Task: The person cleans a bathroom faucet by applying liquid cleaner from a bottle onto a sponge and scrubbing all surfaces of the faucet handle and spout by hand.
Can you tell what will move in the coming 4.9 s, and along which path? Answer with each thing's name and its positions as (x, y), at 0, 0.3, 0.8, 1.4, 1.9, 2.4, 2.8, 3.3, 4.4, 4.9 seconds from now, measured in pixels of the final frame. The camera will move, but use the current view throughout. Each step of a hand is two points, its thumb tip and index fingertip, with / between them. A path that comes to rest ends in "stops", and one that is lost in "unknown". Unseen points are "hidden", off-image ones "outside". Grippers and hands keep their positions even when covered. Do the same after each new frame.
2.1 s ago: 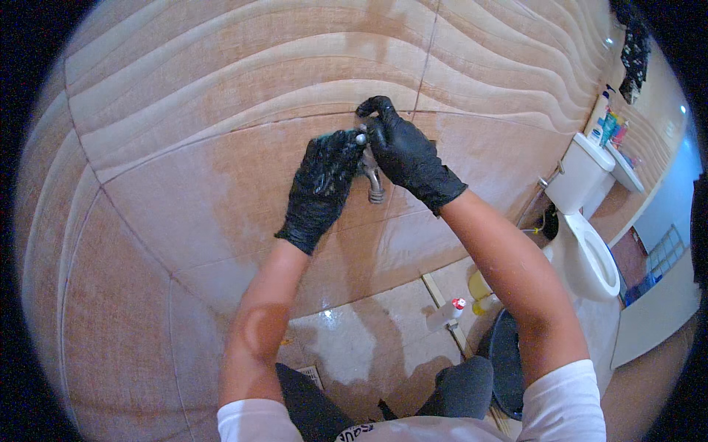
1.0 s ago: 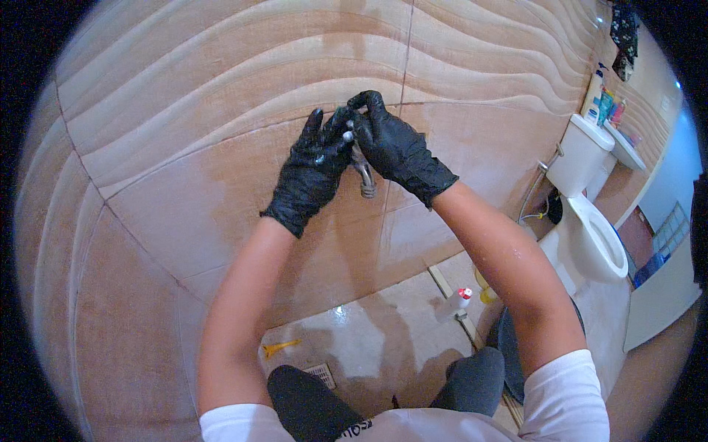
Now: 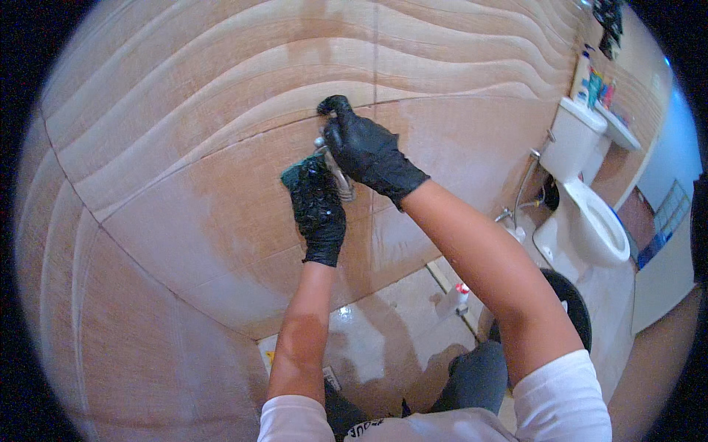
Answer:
green scouring pad: (299, 172) (304, 162) (323, 166) (346, 172) (345, 143) (340, 150) (345, 157) (366, 161) (343, 183) (340, 185)
left hand: (331, 177)/(320, 160) (323, 178)/(325, 160) (327, 146)/(339, 113) (310, 139)/(323, 109) (314, 140)/(321, 110) (310, 139)/(315, 112) (313, 136)/(315, 110) (315, 144)/(332, 112) (337, 141)/(354, 109) (336, 141)/(348, 109)
right hand: (330, 129)/(331, 114) (339, 178)/(337, 176) (318, 173)/(329, 161) (328, 187)/(326, 170) (333, 167)/(324, 151) (326, 179)/(322, 156) (337, 177)/(326, 161) (354, 174)/(361, 157) (354, 165)/(336, 175) (346, 172)/(338, 178)

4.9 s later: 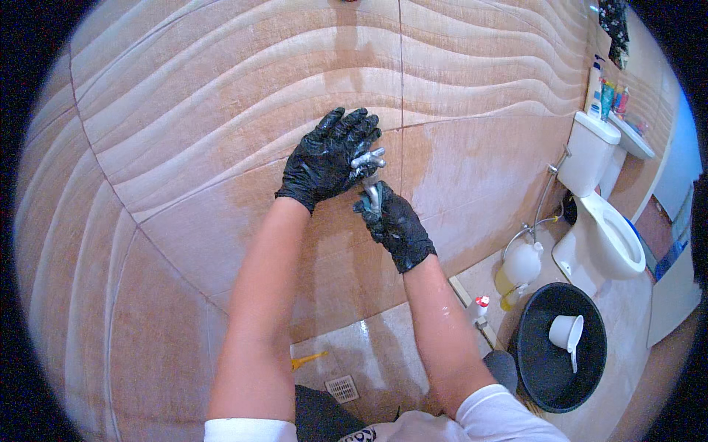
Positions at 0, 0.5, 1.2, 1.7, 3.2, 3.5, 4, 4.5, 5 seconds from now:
green scouring pad: (368, 203) (377, 200) (380, 197) (385, 189) (383, 206) (376, 207) (373, 215) (378, 212) (380, 219)
right hand: (374, 191)/(367, 196) (385, 182)/(370, 188) (372, 197)/(381, 182) (374, 199)/(392, 164) (386, 197)/(381, 189) (378, 200)/(380, 186) (373, 204)/(399, 170) (380, 205)/(398, 172) (384, 201)/(386, 179)

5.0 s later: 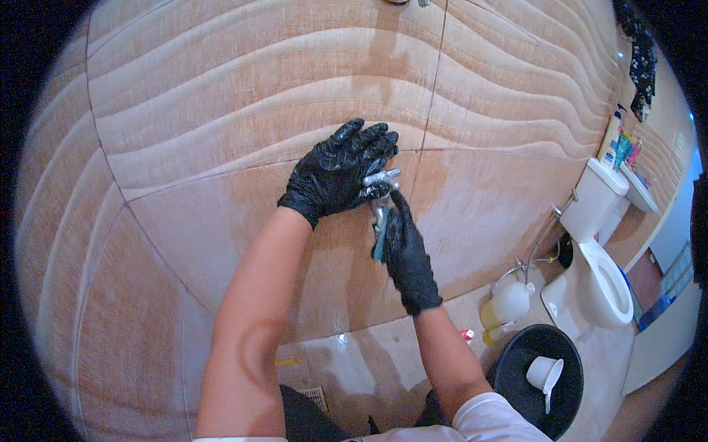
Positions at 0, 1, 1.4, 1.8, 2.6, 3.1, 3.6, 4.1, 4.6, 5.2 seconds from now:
green scouring pad: (381, 239) (386, 226) (377, 233) (380, 238) (381, 226) (383, 225) (398, 228) (376, 222) (375, 220) (385, 226)
right hand: (388, 221)/(393, 198) (396, 217)/(400, 201) (372, 228)/(380, 216) (388, 216)/(369, 231) (393, 213)/(367, 232) (388, 214)/(369, 225) (400, 222)/(401, 203) (372, 228)/(379, 207) (369, 223)/(366, 219) (384, 209)/(367, 227)

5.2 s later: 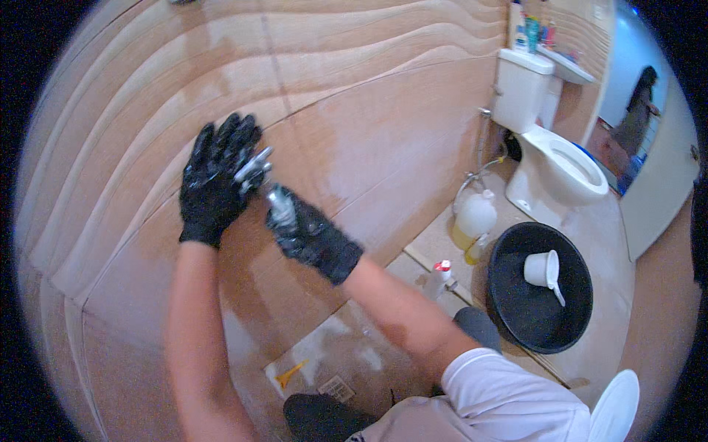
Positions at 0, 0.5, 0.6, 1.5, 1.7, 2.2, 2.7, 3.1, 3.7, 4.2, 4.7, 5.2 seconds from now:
green scouring pad: (281, 210) (271, 206) (276, 205) (282, 224) (290, 225) (313, 205) (355, 288) (372, 321) stops
left hand: (254, 167)/(256, 130) (246, 168)/(254, 132) (247, 168)/(256, 132) (252, 173)/(252, 133) (251, 173)/(257, 134) (254, 174)/(259, 133) (234, 164)/(244, 134) (218, 162)/(215, 135) (220, 178)/(218, 148) (216, 169)/(216, 134) (226, 179)/(227, 136) (274, 201)/(287, 208)
right hand: (279, 192)/(272, 217) (275, 196)/(267, 209) (284, 189)/(271, 215) (269, 237)/(279, 220) (291, 228)/(300, 211) (313, 214)/(311, 200) (365, 309)/(371, 305) (392, 260)/(394, 261) (451, 295)/(451, 295) (450, 287)/(451, 281) (444, 232)/(435, 224) (384, 247)/(367, 244)

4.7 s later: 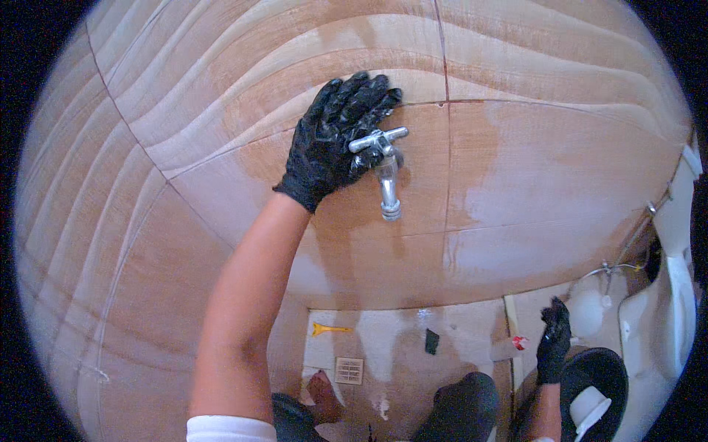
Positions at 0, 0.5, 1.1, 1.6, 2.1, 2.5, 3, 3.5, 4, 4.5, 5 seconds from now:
small thin metal pick: hidden hidden (407, 215) (397, 213) (392, 211) (389, 210) (376, 214) (378, 214) (380, 213) (370, 215) (391, 210)
left hand: (375, 139)/(392, 96) (414, 187)/(425, 199) (371, 202)/(376, 193) (399, 217)/(417, 211) (394, 242)/(411, 232) (400, 248)/(413, 237) (398, 212)/(411, 197) (348, 208)/(364, 194) (319, 200)/(343, 194) (319, 198)/(345, 194) (323, 196)/(349, 194)
right hand: (551, 317)/(551, 303) (487, 301)/(475, 287) (445, 226)/(433, 215) (438, 228)/(430, 210) (445, 238)/(434, 225) (448, 221)/(447, 208) (447, 225)/(442, 216) (442, 258)/(443, 253) (447, 221)/(452, 211) (437, 222)/(441, 212) (444, 243)/(444, 238)

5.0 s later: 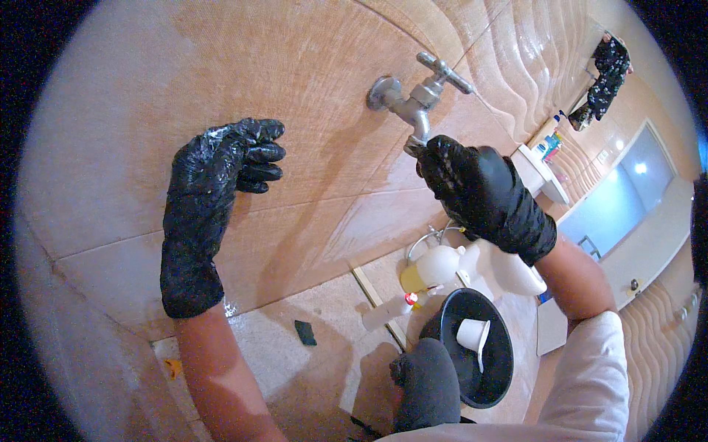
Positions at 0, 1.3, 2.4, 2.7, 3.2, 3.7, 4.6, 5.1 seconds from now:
small thin metal pick: (414, 146) (409, 142) (414, 148) (416, 150) (422, 155) (410, 219) (426, 140) hidden
left hand: (244, 124)/(271, 132) (239, 124)/(266, 135) (257, 116)/(282, 136) (246, 116)/(274, 132) (254, 120)/(279, 141) (253, 116)/(278, 139) (248, 125)/(274, 145) (253, 112)/(275, 120)
right hand: (422, 192)/(417, 188) (437, 162)/(423, 154) (438, 192)/(426, 173) (436, 171)/(425, 159) (448, 178)/(438, 165) (430, 224)/(422, 215) (461, 153)/(449, 148) (431, 144)/(441, 134)

